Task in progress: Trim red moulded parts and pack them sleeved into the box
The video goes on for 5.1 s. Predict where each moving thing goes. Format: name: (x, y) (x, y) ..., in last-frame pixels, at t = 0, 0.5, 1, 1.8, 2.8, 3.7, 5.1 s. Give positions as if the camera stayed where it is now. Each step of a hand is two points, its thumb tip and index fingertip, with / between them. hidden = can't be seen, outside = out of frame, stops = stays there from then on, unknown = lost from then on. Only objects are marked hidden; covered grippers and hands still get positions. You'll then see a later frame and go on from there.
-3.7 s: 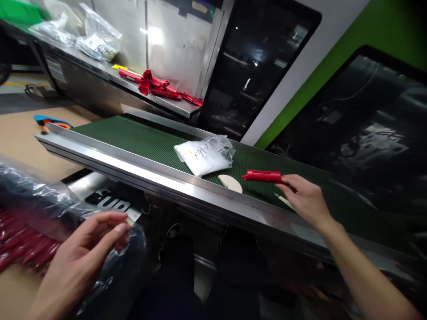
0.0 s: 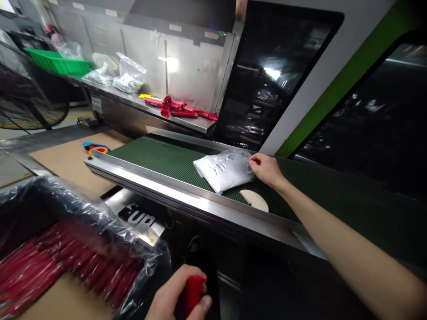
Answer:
red moulded plastic part: hidden hidden (212, 294) (203, 292) (245, 309) (241, 295) outside
small clear plastic sleeve: hidden hidden hidden (283, 170) (275, 289) (266, 309) (242, 280)
right hand: (245, 162)/(248, 162) (246, 161)/(249, 162) (249, 165)/(252, 167) (297, 172)/(298, 175) (274, 311)/(271, 319) (275, 318)/outside outside

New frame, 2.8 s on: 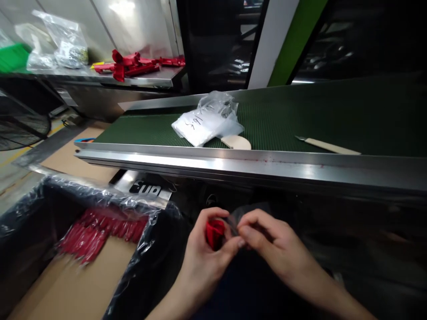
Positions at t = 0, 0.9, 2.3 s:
red moulded plastic part: (214, 234) (217, 225) (234, 243)
small clear plastic sleeve: (243, 214) (240, 231) (217, 214)
left hand: (242, 236)/(227, 218) (232, 222)/(226, 209) (217, 219)/(218, 221)
right hand: (238, 230)/(239, 236) (248, 235)/(254, 243) (269, 281)/(250, 268)

